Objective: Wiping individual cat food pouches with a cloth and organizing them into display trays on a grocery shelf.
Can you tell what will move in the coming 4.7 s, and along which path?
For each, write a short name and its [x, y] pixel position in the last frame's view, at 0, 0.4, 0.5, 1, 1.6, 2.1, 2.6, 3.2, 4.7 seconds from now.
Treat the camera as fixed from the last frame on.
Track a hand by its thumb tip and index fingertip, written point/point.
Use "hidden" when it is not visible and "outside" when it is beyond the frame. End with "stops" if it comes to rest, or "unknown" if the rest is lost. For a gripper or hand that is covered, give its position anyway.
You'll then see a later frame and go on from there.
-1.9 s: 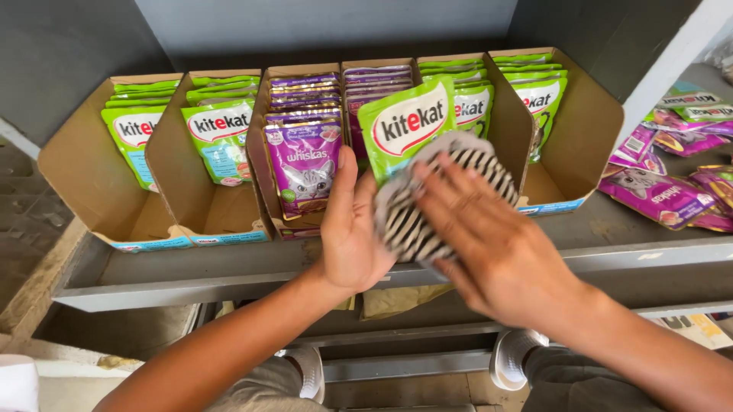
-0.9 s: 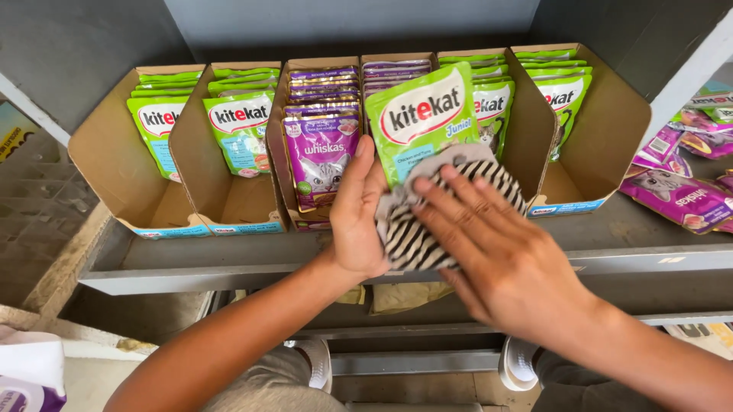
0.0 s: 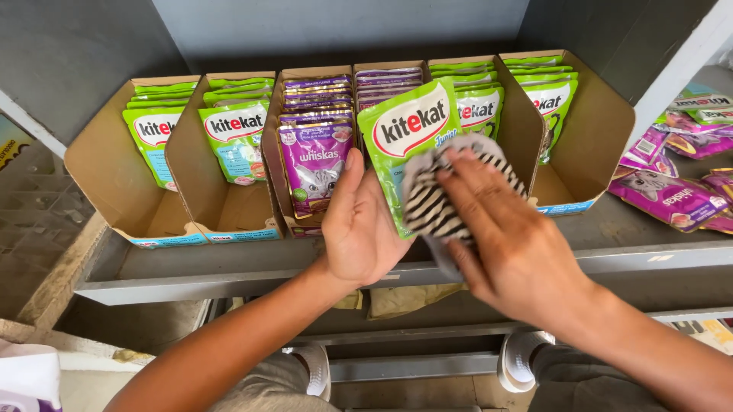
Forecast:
green Kitekat Junior pouch: [420, 154] [438, 151] [442, 150] [402, 143] [384, 126] [385, 120] [396, 126] [396, 126] [456, 159]
striped grey cloth: [458, 200] [460, 190] [447, 205] [454, 195] [475, 177] [464, 190] [443, 215] [450, 206] [464, 175]
left hand: [353, 154]/[434, 128] [352, 153]/[449, 143] [349, 151]/[448, 149] [358, 144]/[410, 120] [345, 130]/[399, 102] [346, 133]/[403, 106] [348, 139]/[406, 117] [350, 139]/[404, 116] [362, 149]/[460, 137]
right hand: [448, 249]/[442, 178] [442, 256]/[428, 185] [441, 262]/[416, 196] [435, 256]/[422, 187] [467, 226]/[458, 156] [453, 248]/[441, 177] [442, 264]/[423, 197] [441, 260]/[429, 192] [457, 228]/[448, 161]

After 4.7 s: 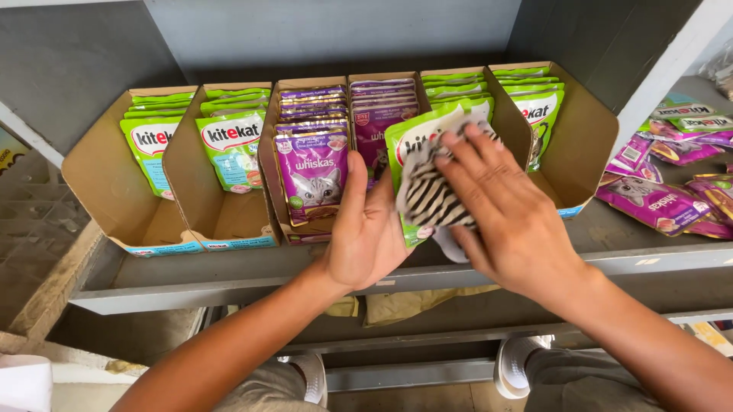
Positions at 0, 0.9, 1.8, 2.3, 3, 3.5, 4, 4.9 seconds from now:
green Kitekat Junior pouch: [443, 166] [436, 182] [425, 151] [427, 185] [433, 168] [438, 178] [436, 167] [438, 172]
striped grey cloth: [451, 181] [440, 177] [454, 204] [513, 181] [433, 185] [442, 176] [424, 202] [439, 195]
left hand: [352, 158]/[447, 145] [345, 161]/[442, 148] [372, 173]/[432, 118] [407, 172]/[435, 152] [345, 159]/[441, 141] [358, 168]/[443, 147] [350, 167]/[435, 150] [349, 166]/[436, 150]
right hand: [447, 233]/[435, 168] [428, 228]/[421, 161] [430, 240]/[453, 141] [481, 208]/[495, 203] [417, 243]/[413, 174] [429, 230]/[424, 156] [425, 247]/[409, 176] [428, 247]/[420, 175]

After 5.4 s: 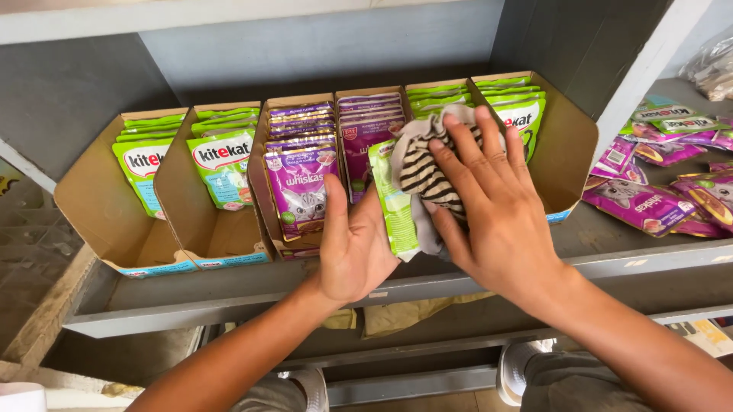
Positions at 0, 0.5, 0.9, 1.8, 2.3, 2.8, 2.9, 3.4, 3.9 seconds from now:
green Kitekat Junior pouch: [415, 192] [418, 177] [422, 183] [422, 203] [423, 183] [411, 177] [411, 175] [411, 178] [420, 182]
striped grey cloth: [441, 174] [423, 203] [430, 195] [433, 192] [415, 219] [431, 206] [415, 227] [435, 199] [413, 222]
left hand: [329, 179]/[428, 149] [318, 179]/[419, 157] [326, 182]/[421, 159] [347, 173]/[440, 153] [330, 171]/[432, 162] [324, 174]/[417, 160] [326, 175]/[421, 172] [324, 168]/[417, 155] [335, 173]/[427, 171]
right hand: [426, 212]/[431, 150] [418, 240]/[414, 174] [419, 237]/[413, 171] [426, 236]/[412, 170] [420, 263]/[395, 199] [422, 256]/[408, 186] [418, 267]/[399, 201] [424, 252]/[410, 183] [416, 271]/[390, 206]

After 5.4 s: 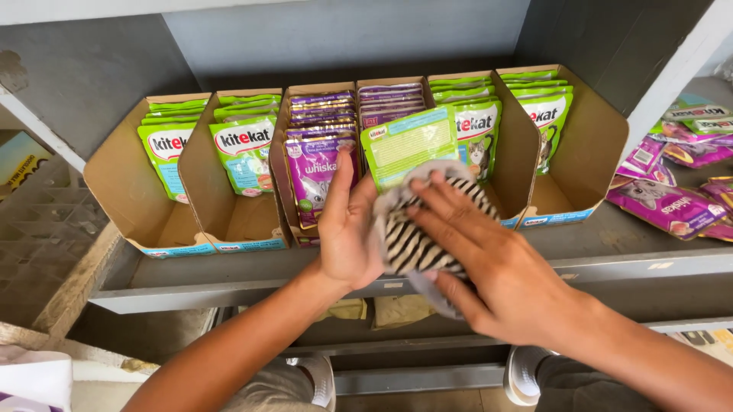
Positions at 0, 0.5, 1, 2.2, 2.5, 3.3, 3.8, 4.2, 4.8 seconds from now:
green Kitekat Junior pouch: [415, 169] [432, 178] [435, 176] [389, 152] [374, 144] [372, 147] [408, 182] [502, 160] [540, 199]
striped grey cloth: [433, 229] [437, 199] [436, 218] [442, 203] [434, 209] [465, 176] [443, 185] [564, 201] [630, 234]
left hand: [336, 158]/[422, 149] [348, 159]/[438, 151] [346, 159]/[438, 156] [330, 161]/[391, 128] [332, 155]/[382, 126] [333, 148]/[393, 112] [346, 173]/[452, 133] [472, 213]/[456, 122] [526, 218]/[537, 129]
right hand: [438, 271]/[416, 205] [442, 249]/[424, 177] [435, 273]/[405, 212] [431, 259]/[412, 193] [429, 268]/[403, 203] [467, 217]/[464, 152] [407, 241]/[435, 128] [512, 228]/[521, 202] [576, 258]/[599, 251]

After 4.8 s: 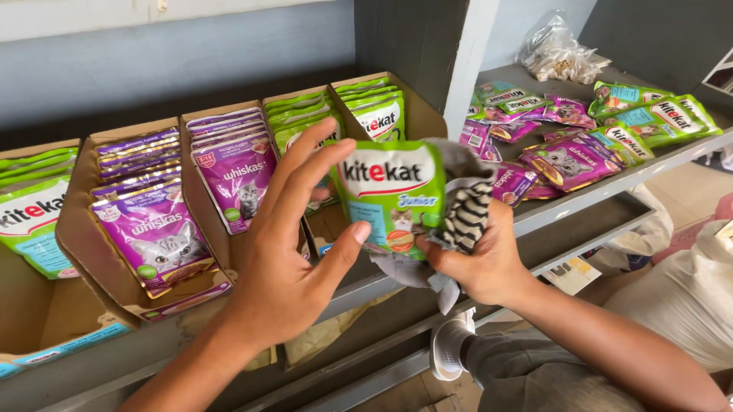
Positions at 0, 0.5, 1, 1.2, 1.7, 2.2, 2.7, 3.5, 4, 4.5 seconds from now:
green Kitekat Junior pouch: [389, 197] [173, 216] outside outside outside [16, 205] [24, 246] [2, 254] stops
striped grey cloth: [458, 215] [440, 154] [361, 207] [332, 232] [299, 255] [296, 267] [291, 279] [270, 275] [263, 289] [260, 288]
left hand: [357, 228]/[338, 142] [156, 214]/[135, 169] unknown
right hand: [425, 246]/[439, 237] [426, 174]/[437, 164] [346, 236]/[340, 195] [321, 261]/[315, 232] [297, 288]/[284, 251] [297, 300]/[281, 261] [298, 317]/[271, 279] [278, 314]/[261, 275] [266, 323]/[256, 279] [262, 323]/[251, 281]

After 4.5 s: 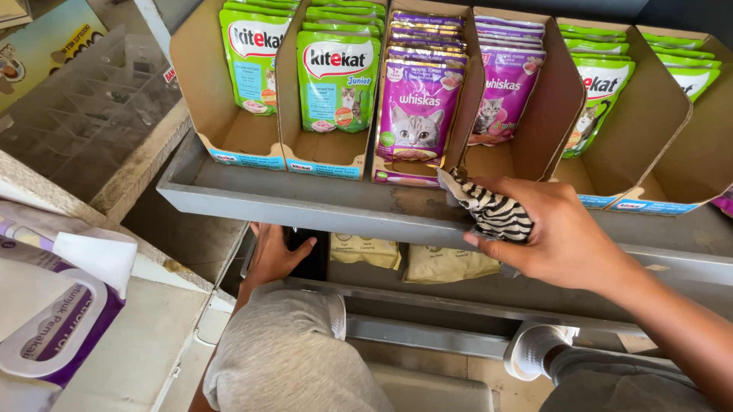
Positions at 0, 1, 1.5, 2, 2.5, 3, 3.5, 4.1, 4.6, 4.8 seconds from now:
left hand: [311, 243]/[291, 211] [311, 245]/[289, 211] [315, 236]/[293, 210] [312, 239]/[293, 210] [319, 237]/[294, 208] [301, 251]/[284, 207] [305, 253]/[287, 208] [308, 251]/[288, 207] [304, 261]/[290, 208] [305, 261]/[291, 208]

